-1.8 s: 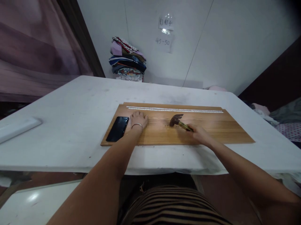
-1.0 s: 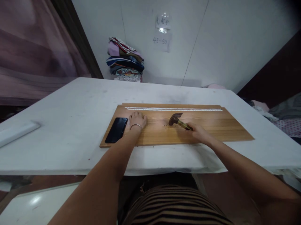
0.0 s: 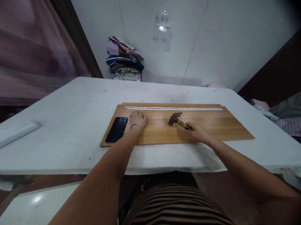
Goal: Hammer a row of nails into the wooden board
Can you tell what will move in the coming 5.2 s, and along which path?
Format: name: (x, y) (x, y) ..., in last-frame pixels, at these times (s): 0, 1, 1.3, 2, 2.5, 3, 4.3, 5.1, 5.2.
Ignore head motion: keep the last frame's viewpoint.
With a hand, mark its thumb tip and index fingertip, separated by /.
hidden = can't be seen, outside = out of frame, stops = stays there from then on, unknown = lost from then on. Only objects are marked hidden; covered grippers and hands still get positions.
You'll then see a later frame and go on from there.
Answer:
left hand: (145, 115)/(143, 115) (145, 115)/(142, 115) (145, 115)/(142, 115) (144, 115)/(142, 115) (144, 115)/(142, 115) (145, 115)/(142, 115) (135, 109)/(143, 116) (142, 110)/(146, 118) (141, 110)/(145, 119)

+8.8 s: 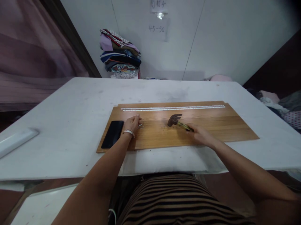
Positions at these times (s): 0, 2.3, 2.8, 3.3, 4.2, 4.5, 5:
claw hammer with yellow and black handle: (181, 124) (180, 125) (179, 125) (179, 125) (179, 125) (180, 125) (174, 114)
right hand: (186, 132)/(182, 131) (185, 132)/(181, 132) (184, 132)/(180, 131) (184, 132)/(181, 132) (184, 131)/(180, 131) (184, 132)/(182, 133) (174, 121)/(169, 115)

